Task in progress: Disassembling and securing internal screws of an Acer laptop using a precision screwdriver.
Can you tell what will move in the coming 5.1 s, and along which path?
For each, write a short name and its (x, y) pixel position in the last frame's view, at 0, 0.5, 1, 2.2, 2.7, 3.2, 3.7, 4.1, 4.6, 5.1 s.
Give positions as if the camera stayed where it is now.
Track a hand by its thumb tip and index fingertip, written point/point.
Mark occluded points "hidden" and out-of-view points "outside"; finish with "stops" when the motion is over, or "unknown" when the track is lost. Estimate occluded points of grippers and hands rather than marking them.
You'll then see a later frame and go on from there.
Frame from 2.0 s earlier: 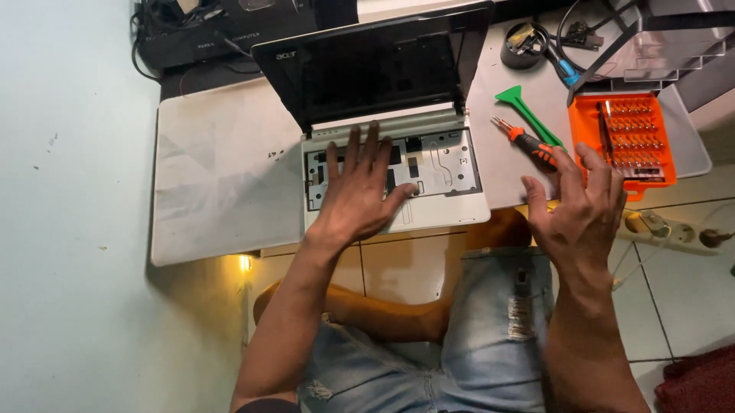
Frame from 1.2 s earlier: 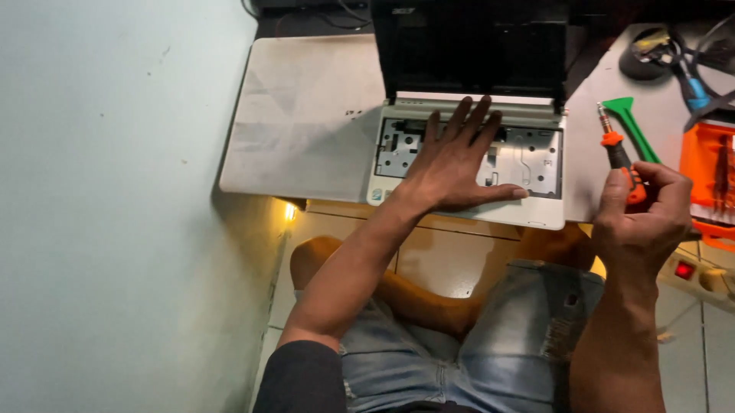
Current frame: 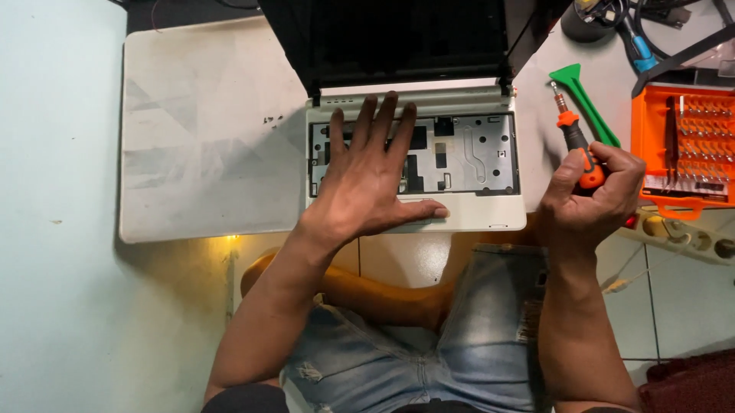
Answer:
orange and black precision screwdriver: (575, 138) (561, 145) (558, 145) (545, 141) (538, 147) stops
left hand: (447, 214)/(410, 107) (502, 199)/(503, 127) (502, 199)/(501, 144) (500, 162)/(495, 166) (409, 296)/(404, 292) (516, 220)/(491, 171) (504, 226)/(498, 180) (501, 192)/(493, 167) (497, 165)/(497, 164) (383, 290)/(385, 265)
right hand: (579, 157)/(594, 151) (567, 159)/(579, 153) (565, 159)/(578, 151) (550, 154)/(564, 147) (549, 154)/(555, 147) (547, 156)/(553, 145) (534, 160)/(545, 146) (535, 160)/(544, 146) (534, 160)/(544, 148) (544, 160)/(548, 152)

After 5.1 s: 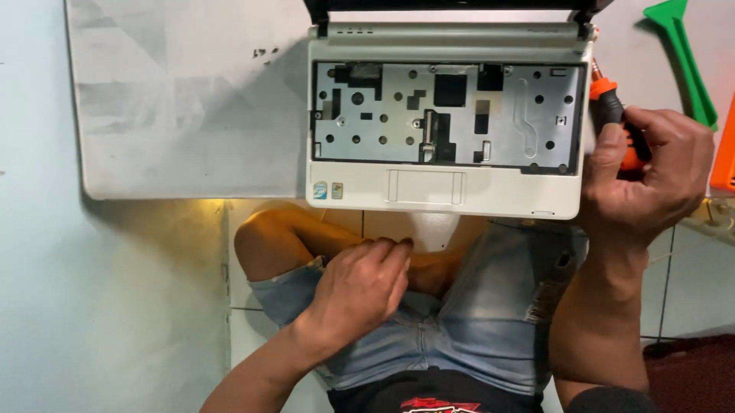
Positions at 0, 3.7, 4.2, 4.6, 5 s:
orange and black precision screwdriver: (610, 112) hidden hidden hidden (626, 60)
left hand: (401, 266)/(405, 239) (330, 177)/(285, 94) (263, 84)/(237, 53) (239, 41)/(246, 40) (226, 27)/(223, 24)

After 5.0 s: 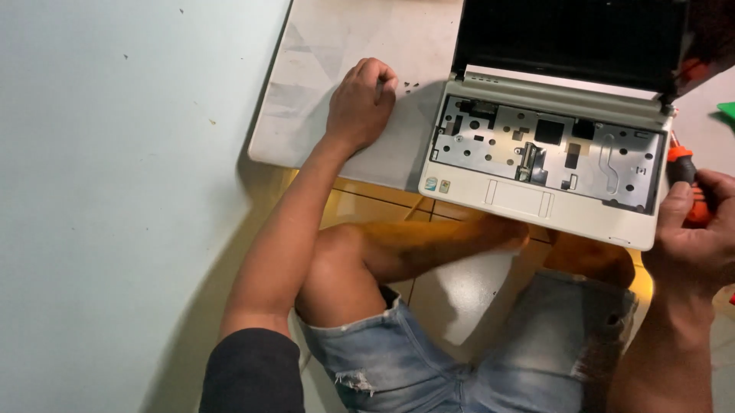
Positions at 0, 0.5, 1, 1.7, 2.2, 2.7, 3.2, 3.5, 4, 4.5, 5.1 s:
orange and black precision screwdriver: (683, 174) (694, 171) (694, 167) outside (697, 175) (585, 175) (581, 174) (581, 172) (567, 141) (542, 113) (469, 110)
tiny dark screw: hidden hidden hidden hidden hidden (444, 124) (435, 124) (438, 122) (437, 125) (435, 123) (418, 139)
left hand: (390, 86)/(388, 84) (384, 81)/(377, 80) (398, 74)/(392, 76) (392, 70)/(388, 73) (434, 105)/(433, 97) (441, 142)/(444, 131) (432, 137)/(441, 133) (438, 140)/(443, 130) (439, 144)/(438, 136) (424, 154)/(423, 118) (448, 186)/(430, 133)
right hand: (693, 185)/(703, 173) (692, 181)/(717, 171) (694, 173)/(716, 163) (734, 197)/outside (727, 204)/outside (595, 203)/(636, 146) (592, 203)/(631, 143) (586, 195)/(629, 139) (580, 146)/(616, 103) (544, 117)/(560, 60) (467, 130)/(479, 70)

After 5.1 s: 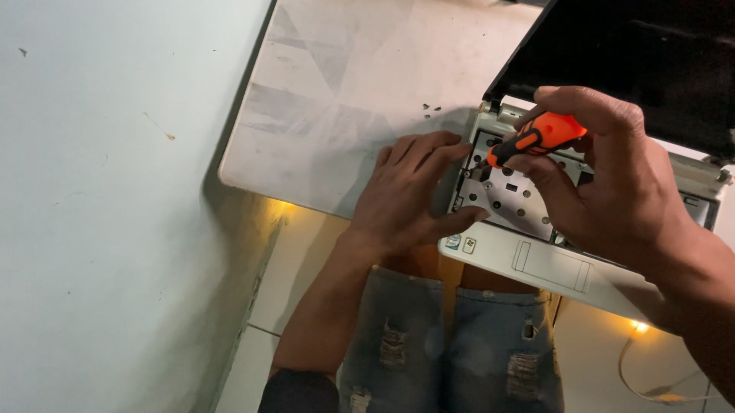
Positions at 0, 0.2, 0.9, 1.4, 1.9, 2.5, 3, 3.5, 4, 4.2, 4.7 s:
orange and black precision screwdriver: (531, 139) (527, 140) (516, 148) (510, 152) (504, 151) (503, 144) (497, 147) (497, 150) (499, 144) (496, 150) (496, 154)
right hand: (519, 158)/(561, 95) (515, 160)/(554, 97) (513, 167)/(538, 107) (510, 172)/(530, 115) (498, 184)/(513, 106) (506, 162)/(494, 80) (486, 175)/(480, 97) (484, 177)/(469, 111) (489, 166)/(481, 103) (498, 168)/(477, 114) (507, 172)/(477, 122)

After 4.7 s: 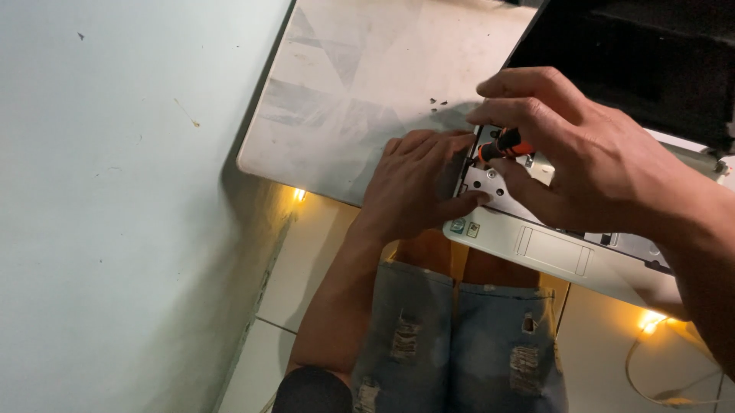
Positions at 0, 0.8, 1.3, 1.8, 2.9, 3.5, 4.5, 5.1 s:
orange and black precision screwdriver: (504, 143) (504, 135) (511, 135) (514, 135) (515, 135) (516, 136) (510, 97) (500, 103)
right hand: (514, 163)/(488, 111) (501, 162)/(496, 87) (500, 152)/(490, 94) (498, 153)/(498, 94) (508, 157)/(504, 97) (509, 152)/(502, 94) (514, 112)/(539, 80) (505, 116)/(522, 91)

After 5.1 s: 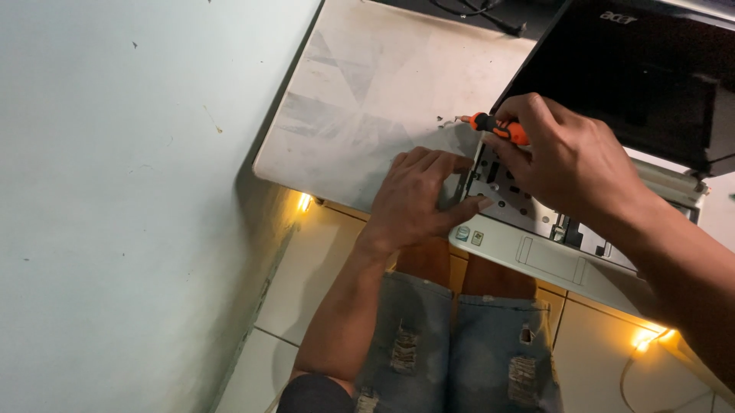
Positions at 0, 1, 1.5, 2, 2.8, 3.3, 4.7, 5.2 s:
orange and black precision screwdriver: (496, 126) (691, 332) (687, 406) outside outside outside outside outside
tiny dark screw: (450, 122) (585, 285) (605, 368) (599, 374) (589, 382) (597, 384) hidden (584, 363)
left hand: (488, 206)/(466, 169) (605, 332)/(605, 287) (585, 363)/(608, 360) (584, 385)/(598, 382) (572, 383)/(582, 374) (577, 385)/(584, 375) (589, 385)/(601, 378) (610, 387)/(605, 360)
right hand: (500, 138)/(516, 116) (684, 357)/outside outside/(728, 406) outside outside outside outside outside/(688, 396)

